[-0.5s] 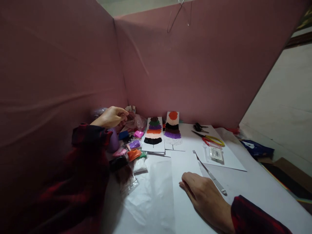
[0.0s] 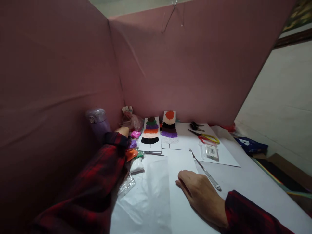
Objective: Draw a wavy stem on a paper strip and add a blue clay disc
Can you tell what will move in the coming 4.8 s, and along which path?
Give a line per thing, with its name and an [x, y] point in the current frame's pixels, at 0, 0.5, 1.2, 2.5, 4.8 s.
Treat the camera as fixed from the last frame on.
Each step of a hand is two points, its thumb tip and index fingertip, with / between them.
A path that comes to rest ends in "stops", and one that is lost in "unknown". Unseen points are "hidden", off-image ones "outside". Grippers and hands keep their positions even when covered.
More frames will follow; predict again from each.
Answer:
blue clay in a clear plastic bag: hidden hidden [179, 167] [175, 172] [225, 189]
right hand: [179, 179]/[183, 187] [179, 180]/[183, 188] [198, 162]/[191, 167] [191, 158]/[187, 164] [235, 174]/[215, 169]

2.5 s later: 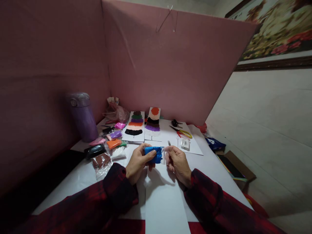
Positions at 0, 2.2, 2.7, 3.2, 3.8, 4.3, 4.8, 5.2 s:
blue clay in a clear plastic bag: [154, 155] [184, 153] [262, 139] [208, 137] [159, 151] [157, 157] stops
left hand: [158, 150]/[152, 151] [203, 155]/[191, 147] unknown
right hand: [168, 145]/[165, 151] [193, 144]/[182, 146] [254, 128]/[251, 130] [212, 129]/[210, 131] [164, 143]/[163, 152] [167, 150]/[162, 158] [166, 152]/[163, 157] [166, 156]/[163, 160]

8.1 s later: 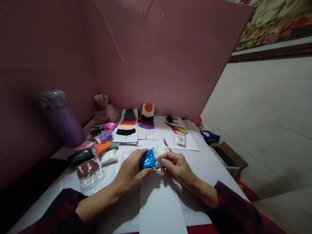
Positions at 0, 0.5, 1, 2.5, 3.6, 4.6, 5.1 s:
left hand: [152, 167]/[149, 152] [150, 167]/[150, 152] [149, 167]/[151, 153] [152, 168]/[151, 153] [153, 170]/[151, 177] [152, 173]/[147, 180] [152, 174]/[146, 183]
right hand: [161, 158]/[157, 162] [159, 159]/[157, 164] [160, 157]/[159, 162] [160, 156]/[159, 165] [160, 171]/[158, 176] [163, 170]/[155, 166] [161, 172]/[150, 167]

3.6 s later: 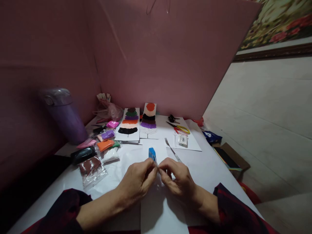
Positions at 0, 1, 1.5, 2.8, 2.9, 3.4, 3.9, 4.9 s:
blue clay in a clear plastic bag: [153, 156] [153, 162] [149, 162] [152, 165] [153, 166] [154, 166] [154, 168] [154, 171]
left hand: [155, 169]/[153, 176] [154, 172]/[149, 178] [154, 173]/[148, 181] [150, 170]/[156, 158] [150, 171]/[157, 159] [146, 173]/[156, 162] [146, 175]/[156, 164] [151, 176]/[158, 167]
right hand: [162, 170]/[160, 175] [165, 169]/[157, 165] [163, 171]/[152, 165] [164, 163]/[165, 162] [164, 162]/[165, 158] [164, 159]/[161, 159] [162, 161]/[160, 160] [161, 163]/[160, 164]

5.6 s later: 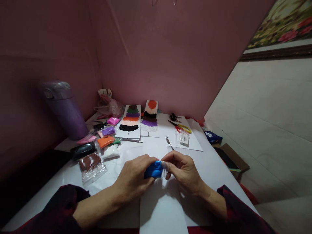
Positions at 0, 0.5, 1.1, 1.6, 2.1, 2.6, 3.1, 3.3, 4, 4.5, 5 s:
blue clay in a clear plastic bag: [155, 170] [156, 171] [154, 169] [157, 175] [156, 172] [154, 170] [153, 163] [154, 164] stops
left hand: [151, 175]/[158, 165] [152, 177]/[160, 167] [159, 175]/[162, 164] [159, 166]/[163, 168] [158, 162]/[160, 167] [156, 161]/[157, 165] [153, 155]/[156, 157] [155, 157]/[159, 158] [155, 157]/[160, 158] [155, 157]/[160, 158] [155, 155]/[158, 161]
right hand: [161, 163]/[162, 165] [163, 162]/[164, 165] [163, 163]/[162, 164] [161, 168]/[164, 171] [164, 165]/[165, 167] [164, 164]/[165, 163] [164, 166]/[157, 152] [164, 168]/[156, 155] [162, 170]/[157, 156] stops

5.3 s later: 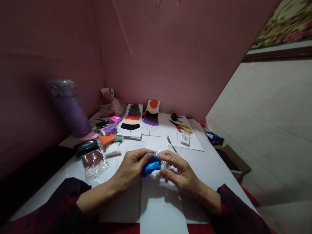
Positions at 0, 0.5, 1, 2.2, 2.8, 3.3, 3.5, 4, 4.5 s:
left hand: [154, 154]/[158, 157] [156, 156]/[157, 157] [161, 163]/[155, 158] [158, 154]/[159, 160] [160, 158]/[159, 162] [160, 160]/[162, 160] [160, 160]/[161, 159] [161, 163]/[164, 158] [161, 165]/[165, 158]
right hand: [161, 172]/[155, 157] [160, 172]/[160, 166] [161, 167]/[160, 157] [162, 171]/[159, 160] [164, 161]/[160, 160] [166, 155]/[164, 158] [164, 158]/[162, 160] [166, 157]/[166, 159] [167, 158]/[164, 159]

